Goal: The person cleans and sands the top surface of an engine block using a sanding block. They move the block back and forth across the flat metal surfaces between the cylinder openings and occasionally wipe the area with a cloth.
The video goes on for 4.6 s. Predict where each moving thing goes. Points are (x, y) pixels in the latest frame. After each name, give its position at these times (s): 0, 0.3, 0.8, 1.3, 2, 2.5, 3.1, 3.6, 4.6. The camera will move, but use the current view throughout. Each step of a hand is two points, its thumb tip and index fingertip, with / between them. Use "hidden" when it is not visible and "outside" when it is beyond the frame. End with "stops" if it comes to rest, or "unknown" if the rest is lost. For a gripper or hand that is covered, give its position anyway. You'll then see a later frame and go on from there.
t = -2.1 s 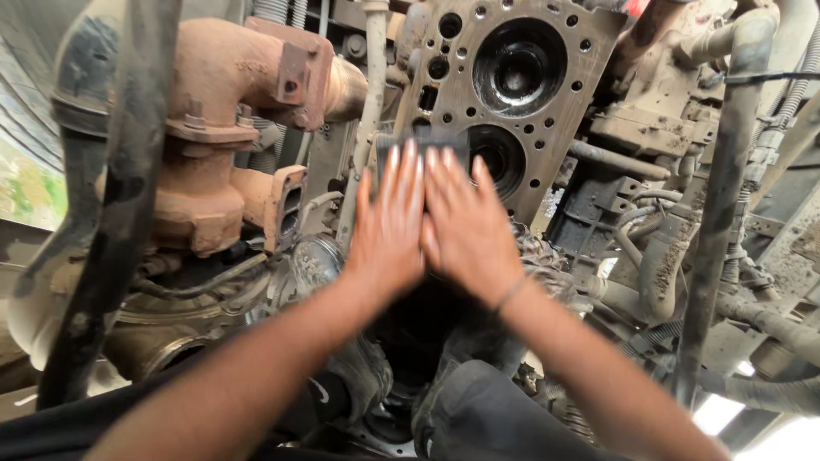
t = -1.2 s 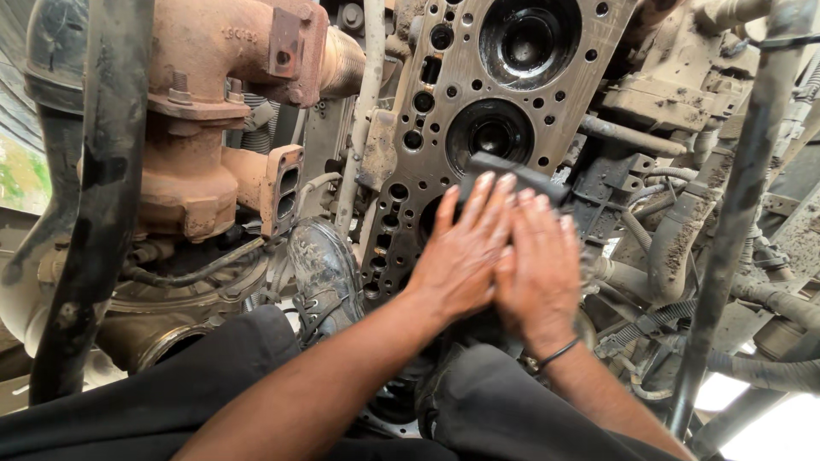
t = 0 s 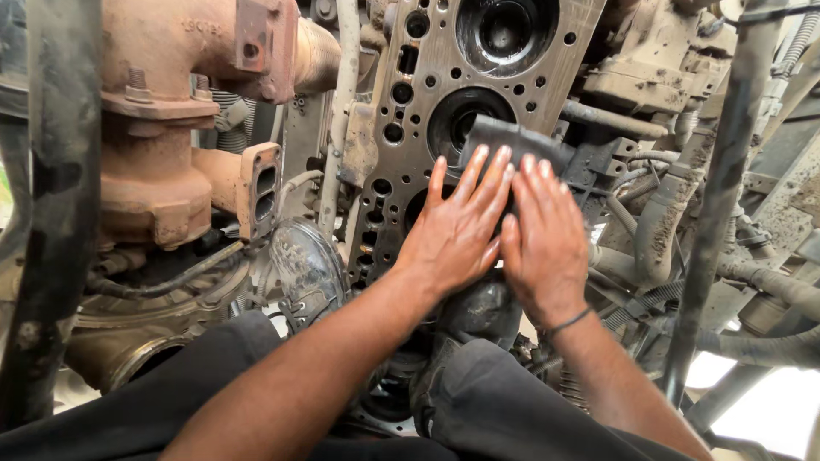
dark grey sandpaper-wrapped sanding block: (514, 155) (516, 165) (534, 133) (550, 101) (526, 157) (512, 209) (422, 189) (398, 194) (471, 184)
left hand: (501, 237)/(505, 172) (499, 239)/(508, 178) (511, 216)/(521, 156) (535, 181)/(543, 121) (504, 238)/(517, 175) (496, 269)/(508, 210) (434, 253)/(427, 196) (406, 261)/(396, 202) (462, 253)/(465, 200)
right hand: (506, 222)/(517, 178) (505, 228)/(521, 179) (520, 208)/(537, 157) (542, 175)/(554, 127) (513, 224)/(527, 172) (504, 258)/(515, 209) (436, 249)/(440, 196) (401, 258)/(403, 196) (472, 249)/(480, 199)

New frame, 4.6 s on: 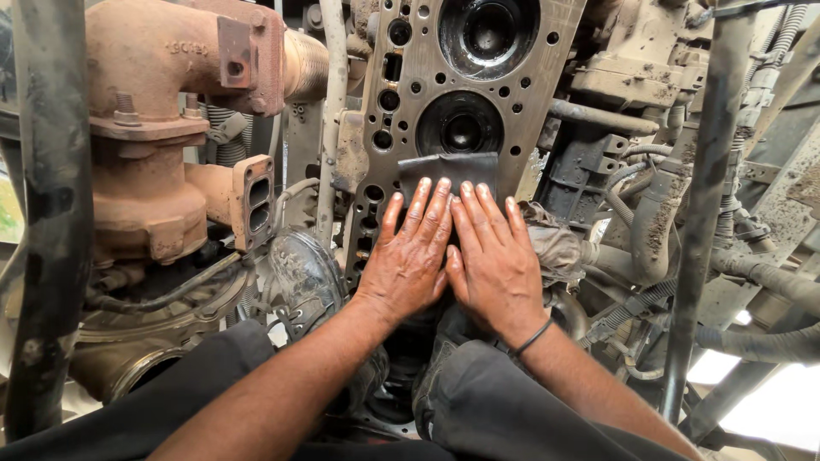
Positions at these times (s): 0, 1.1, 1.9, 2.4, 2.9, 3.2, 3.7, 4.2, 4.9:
dark grey sandpaper-wrapped sanding block: (450, 184) (499, 187) (505, 198) (514, 168) (523, 138) (508, 196) (519, 155) (518, 144) (547, 43)
left hand: (446, 255)/(445, 202) (485, 235)/(497, 185) (495, 249)/(508, 198) (494, 239)/(510, 188) (501, 218)/(512, 168) (495, 259)/(507, 209) (499, 238)/(519, 175) (493, 230)/(512, 166) (543, 123)/(545, 64)
right hand: (454, 250)/(458, 199) (501, 232)/(512, 188) (510, 240)/(516, 194) (512, 229)/(525, 184) (518, 203)/(528, 161) (504, 241)/(517, 197) (514, 216)/(527, 167) (512, 205)/(525, 157) (544, 114)/(553, 66)

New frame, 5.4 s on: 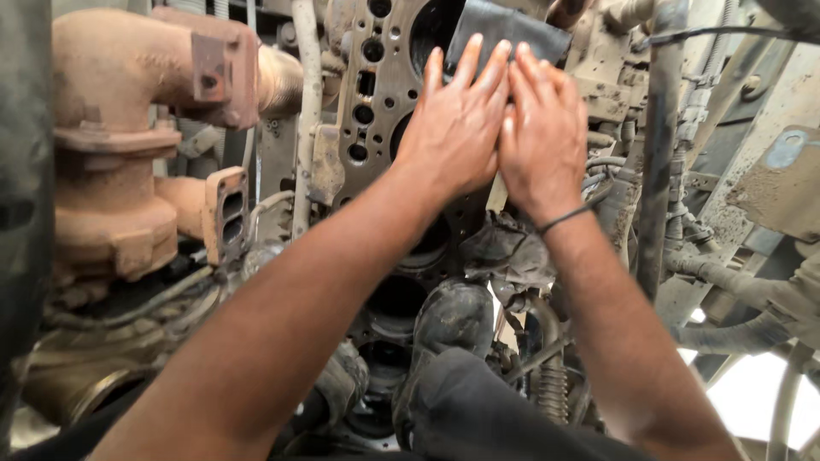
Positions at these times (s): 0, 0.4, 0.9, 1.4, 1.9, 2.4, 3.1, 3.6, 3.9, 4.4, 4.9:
dark grey sandpaper-wrapped sanding block: (509, 41) (484, 107) (496, 89) (495, 80) (491, 80) (489, 91) (499, 49) (496, 70) (393, 81) (395, 77) (388, 83)
left hand: (503, 125)/(507, 62) (473, 188)/(484, 124) (479, 180)/(494, 115) (474, 178)/(493, 108) (472, 174)/(495, 104) (473, 179)/(489, 112) (494, 148)/(500, 84) (490, 156)/(491, 95) (400, 157)/(390, 95) stops
right hand: (506, 114)/(516, 63) (487, 168)/(497, 117) (491, 163)/(505, 109) (490, 156)/(505, 104) (482, 157)/(502, 105) (479, 162)/(496, 107) (498, 137)/(511, 82) (494, 152)/(505, 93) (395, 150)/(403, 93) stops

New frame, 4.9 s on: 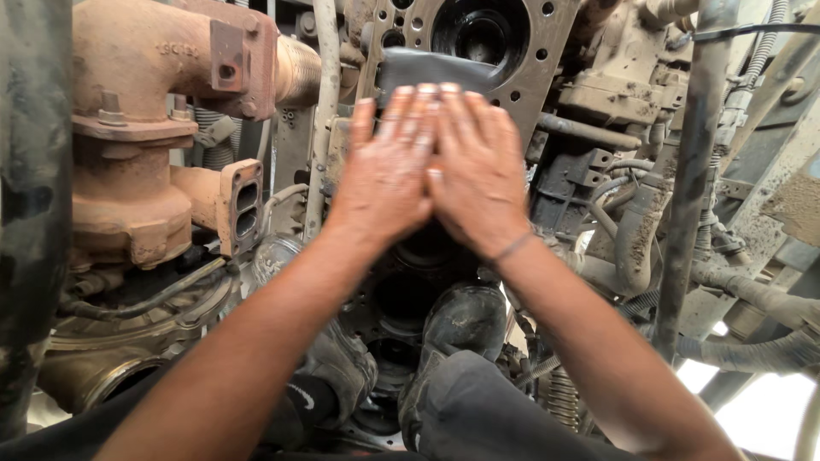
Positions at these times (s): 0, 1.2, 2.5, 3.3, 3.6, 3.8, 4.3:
dark grey sandpaper-wrapped sanding block: (430, 85) (439, 81) (516, 107) (452, 83) (502, 99) (495, 94) (411, 143)
left hand: (439, 161)/(434, 94) (432, 153)/(427, 94) (503, 183)/(507, 127) (445, 167)/(438, 99) (491, 179)/(489, 117) (478, 174)/(480, 110) (409, 239)/(404, 175)
right hand: (432, 154)/(445, 97) (428, 145)/(445, 94) (507, 176)/(518, 125) (444, 159)/(454, 98) (491, 170)/(501, 117) (477, 171)/(489, 112) (412, 227)/(417, 172)

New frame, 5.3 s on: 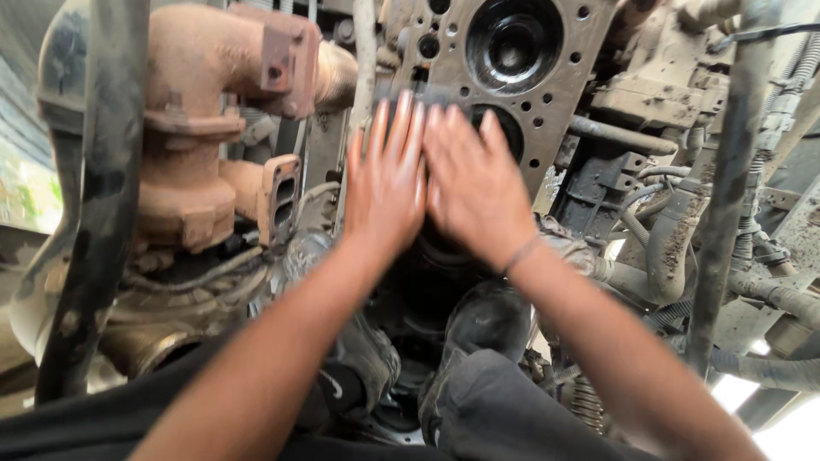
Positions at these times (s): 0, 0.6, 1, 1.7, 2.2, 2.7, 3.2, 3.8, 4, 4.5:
dark grey sandpaper-wrapped sanding block: (419, 115) (426, 84) (407, 187) (414, 121) (413, 125) (411, 133) (416, 176) (408, 161) (417, 178) (430, 197)
left hand: (420, 171)/(417, 116) (425, 140)/(421, 83) (411, 229)/(404, 177) (423, 168)/(410, 113) (424, 177)/(410, 120) (419, 186)/(406, 131) (422, 226)/(411, 169) (420, 216)/(404, 160) (422, 227)/(410, 168) (435, 245)/(427, 190)
right hand: (435, 186)/(433, 131) (438, 162)/(436, 104) (416, 248)/(410, 194) (429, 182)/(423, 129) (427, 195)/(420, 140) (425, 210)/(418, 153) (425, 241)/(420, 181) (421, 232)/(417, 176) (424, 240)/(419, 181) (444, 260)/(443, 207)

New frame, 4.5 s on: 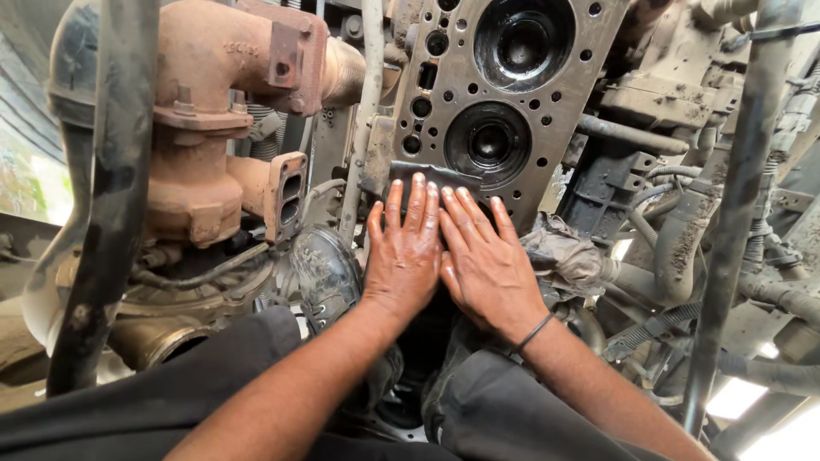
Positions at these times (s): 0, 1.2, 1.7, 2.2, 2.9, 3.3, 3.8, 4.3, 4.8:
dark grey sandpaper-wrapped sanding block: (432, 195) (537, 196) (544, 185) (548, 171) (576, 101) (546, 169) (547, 177) (554, 172) (543, 190)
left hand: (437, 241)/(429, 187) (523, 247)/(535, 188) (534, 240)/(546, 179) (534, 228)/(549, 172) (556, 164)/(577, 108) (522, 226)/(548, 171) (527, 230)/(548, 178) (539, 224)/(561, 167) (521, 233)/(549, 184)
right hand: (446, 256)/(445, 204) (522, 243)/(535, 204) (533, 235)/(547, 197) (538, 226)/(555, 181) (564, 169)/(585, 120) (530, 227)/(551, 180) (537, 231)/(556, 186) (546, 227)/(563, 178) (550, 245)/(549, 198)

